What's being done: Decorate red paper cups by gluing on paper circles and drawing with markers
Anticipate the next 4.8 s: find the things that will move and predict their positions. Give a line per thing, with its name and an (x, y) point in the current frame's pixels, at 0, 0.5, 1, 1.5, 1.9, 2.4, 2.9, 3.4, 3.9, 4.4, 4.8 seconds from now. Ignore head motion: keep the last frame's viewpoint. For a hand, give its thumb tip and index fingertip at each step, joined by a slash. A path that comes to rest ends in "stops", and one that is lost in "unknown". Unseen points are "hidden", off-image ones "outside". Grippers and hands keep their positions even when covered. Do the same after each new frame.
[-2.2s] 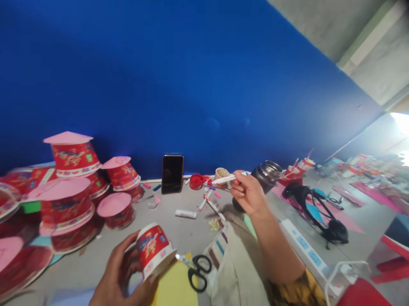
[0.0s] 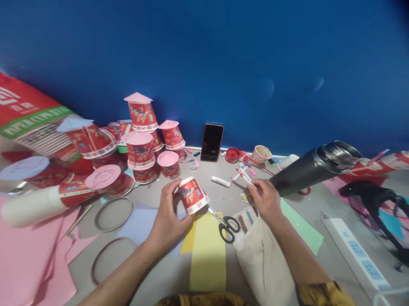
red patterned paper cup: (193, 196) (191, 196) (194, 200) (195, 208) (196, 214) stops
white marker with red tip: (247, 178) (256, 201) (241, 214) (238, 228) (235, 242) (232, 245) (229, 244) stops
left hand: (194, 209)/(181, 182) (194, 208)/(181, 180) (200, 214)/(190, 182) (202, 220)/(198, 188) (202, 222)/(203, 192) stops
right hand: (249, 184)/(249, 184) (246, 221)/(244, 191) (236, 212)/(232, 212) (224, 228)/(222, 228) (222, 240)/(217, 241) (219, 241)/(215, 243) (216, 240)/(213, 243) stops

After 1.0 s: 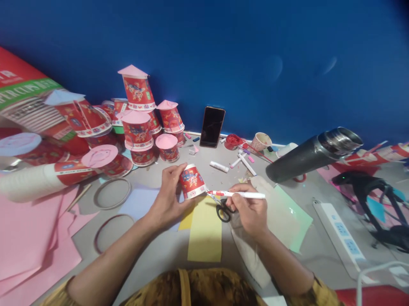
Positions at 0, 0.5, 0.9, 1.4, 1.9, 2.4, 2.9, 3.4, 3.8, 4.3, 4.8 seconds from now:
red patterned paper cup: (192, 182) (193, 190) (194, 195) (195, 195) (195, 195) (195, 195) (195, 195) (195, 195) (195, 195) (196, 194) (193, 191)
white marker with red tip: (238, 195) (234, 208) (231, 219) (228, 222) (225, 221) (225, 221) (225, 220) (226, 220) (224, 221) (225, 219) (240, 194)
left hand: (197, 195)/(188, 165) (199, 201)/(197, 171) (200, 202)/(201, 175) (198, 201)/(200, 177) (198, 202)/(201, 177) (198, 201)/(200, 177) (198, 200)/(201, 177) (197, 201)/(201, 177) (198, 201)/(202, 177) (198, 201)/(202, 176) (199, 198)/(198, 173)
right hand: (233, 192)/(229, 193) (221, 207)/(219, 207) (219, 217)/(214, 218) (216, 218)/(212, 219) (213, 217)/(210, 219) (214, 218)/(210, 220) (214, 217)/(210, 219) (213, 218)/(211, 220) (213, 218)/(209, 220) (213, 217)/(209, 220) (231, 193)/(230, 192)

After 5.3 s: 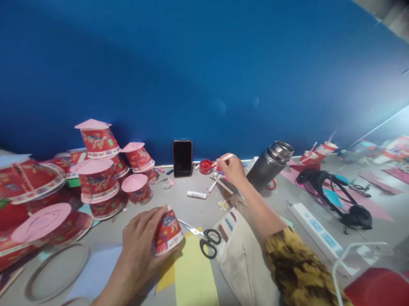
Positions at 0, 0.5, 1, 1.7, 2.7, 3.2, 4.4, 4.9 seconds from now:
red patterned paper cup: (167, 232) (167, 233) (167, 235) (167, 235) (156, 223) (159, 225) stops
white marker with red tip: (222, 160) (213, 162) (213, 162) (214, 162) (195, 230) (186, 242) stops
left hand: (174, 236)/(166, 209) (173, 240)/(163, 210) (172, 243)/(164, 212) (174, 248)/(161, 212) (158, 235)/(156, 203) (158, 238)/(160, 204) stops
right hand: (219, 158)/(220, 162) (209, 161)/(209, 163) (209, 162)/(209, 164) (211, 162)/(211, 164) (179, 235)/(181, 239) (173, 245)/(169, 251) stops

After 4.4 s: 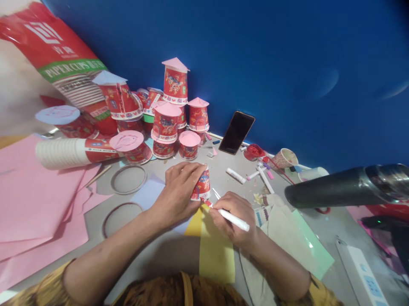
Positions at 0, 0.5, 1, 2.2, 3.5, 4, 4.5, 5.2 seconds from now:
white marker with red tip: (226, 215) (228, 215) (227, 215) (232, 212) (235, 212) (234, 211) (233, 212) (232, 214)
right hand: (213, 208)/(212, 213) (213, 208)/(212, 213) (214, 208)/(213, 213) (218, 204)/(217, 210) stops

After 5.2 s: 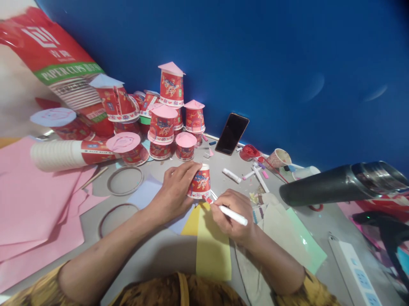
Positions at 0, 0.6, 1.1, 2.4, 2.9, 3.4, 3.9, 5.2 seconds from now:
white marker with red tip: (227, 212) (226, 210) (228, 210) (230, 194) (226, 201) (228, 218) stops
left hand: (192, 190)/(202, 166) (194, 189)/(202, 166) (194, 191)/(203, 166) (200, 194)/(196, 163) (196, 193)/(199, 162) (192, 187)/(197, 162) (196, 189)/(199, 163) (196, 190)/(199, 164)
right hand: (214, 204)/(213, 210) (215, 203)/(214, 209) (215, 202)/(214, 209) (218, 192)/(217, 192) (216, 202)/(213, 198) (214, 209)/(212, 211) (212, 208)/(211, 212) (214, 206)/(213, 211)

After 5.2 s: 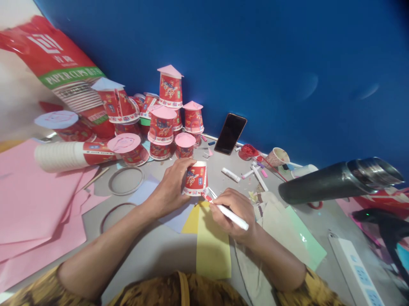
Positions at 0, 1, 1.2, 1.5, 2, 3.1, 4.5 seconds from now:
white marker with red tip: (227, 212) (231, 213) (228, 213) (226, 213) (234, 206) (224, 202) (226, 211)
left hand: (196, 189)/(198, 164) (195, 188)/(198, 163) (194, 188)/(197, 163) (194, 188)/(198, 164) (196, 188)/(195, 163) (198, 196)/(201, 162) (203, 195)/(203, 167)
right hand: (213, 203)/(211, 208) (215, 203)/(214, 207) (214, 204)/(213, 208) (211, 205)/(212, 209) (219, 199)/(216, 201) (214, 201)/(209, 196) (212, 204)/(210, 207)

